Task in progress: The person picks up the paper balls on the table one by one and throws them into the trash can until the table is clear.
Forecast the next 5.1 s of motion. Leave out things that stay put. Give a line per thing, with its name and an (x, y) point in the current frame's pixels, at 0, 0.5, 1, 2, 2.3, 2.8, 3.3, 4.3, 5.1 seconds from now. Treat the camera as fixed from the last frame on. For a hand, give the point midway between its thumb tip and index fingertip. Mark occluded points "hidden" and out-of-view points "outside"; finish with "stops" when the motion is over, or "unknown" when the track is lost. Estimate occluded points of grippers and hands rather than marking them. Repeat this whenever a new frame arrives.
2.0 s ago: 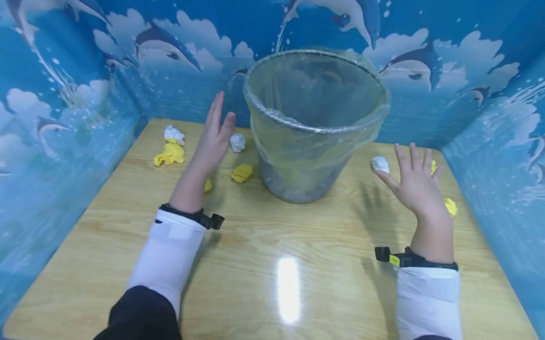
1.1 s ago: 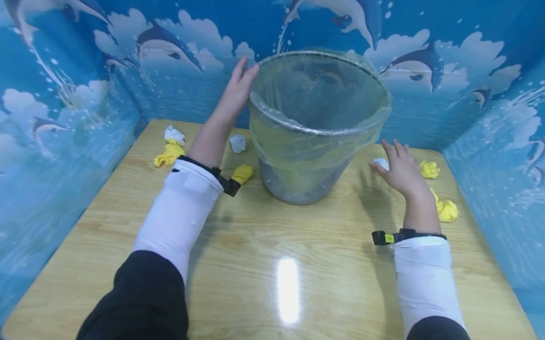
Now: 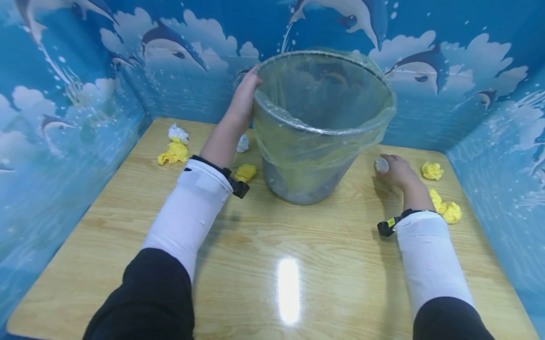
white crumpled paper ball: (381, 166) (379, 168) (381, 170) (386, 167) (397, 152) (429, 114) (437, 66) (338, 80) hidden
right hand: (379, 163) (375, 164) (377, 169) (383, 166) (392, 152) (422, 110) (432, 61) (330, 79) (332, 83)

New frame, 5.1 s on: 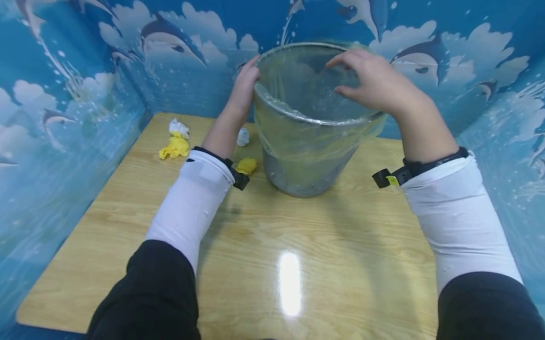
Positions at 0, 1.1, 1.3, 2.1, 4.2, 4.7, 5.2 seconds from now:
yellow crumpled paper ball: (428, 192) (428, 192) (428, 192) (428, 192) (428, 192) (420, 189) (412, 186)
right hand: (332, 76) (384, 60) (400, 59) (427, 107) unknown

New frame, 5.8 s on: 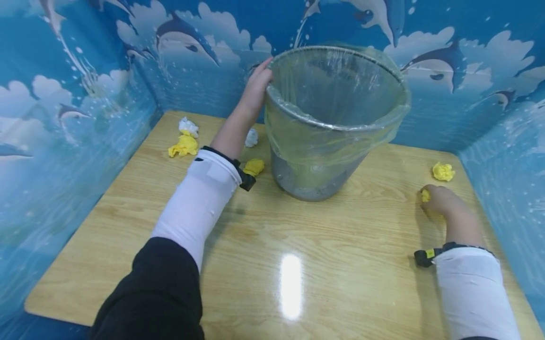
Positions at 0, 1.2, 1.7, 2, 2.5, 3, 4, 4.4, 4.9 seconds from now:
yellow crumpled paper ball: (426, 195) (429, 184) (435, 168) (442, 155) (455, 126) (455, 95) (436, 57) (403, 59) (380, 68)
right hand: (424, 197) (425, 184) (429, 167) (432, 153) (443, 122) (446, 90) (425, 51) (391, 54) (368, 65)

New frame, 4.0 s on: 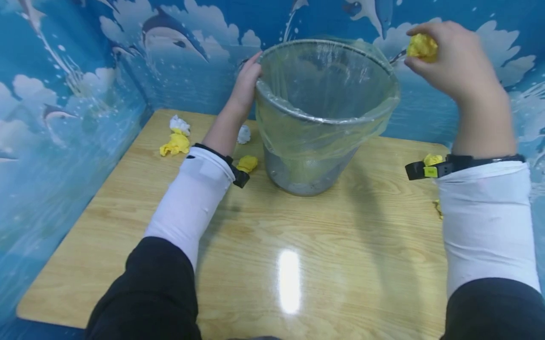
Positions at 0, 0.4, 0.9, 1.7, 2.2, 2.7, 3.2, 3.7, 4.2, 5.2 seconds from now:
yellow crumpled paper ball: (422, 48) (389, 50) (366, 60) hidden hidden hidden hidden hidden hidden hidden
right hand: (413, 43) (379, 47) (357, 58) (346, 64) (345, 67) (353, 65) (410, 63) (450, 117) (445, 163) (440, 194)

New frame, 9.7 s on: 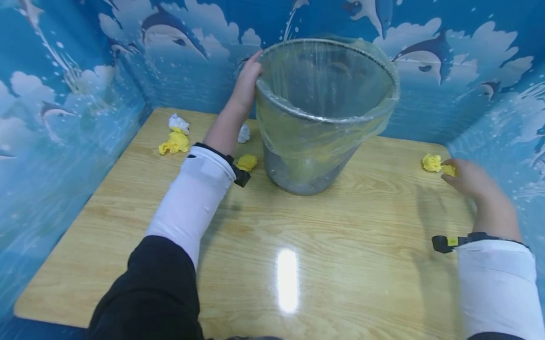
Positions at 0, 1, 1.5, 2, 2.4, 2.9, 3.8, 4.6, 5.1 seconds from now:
yellow crumpled paper ball: hidden (443, 94) (431, 61) (406, 49) (378, 51) (357, 51) hidden hidden hidden

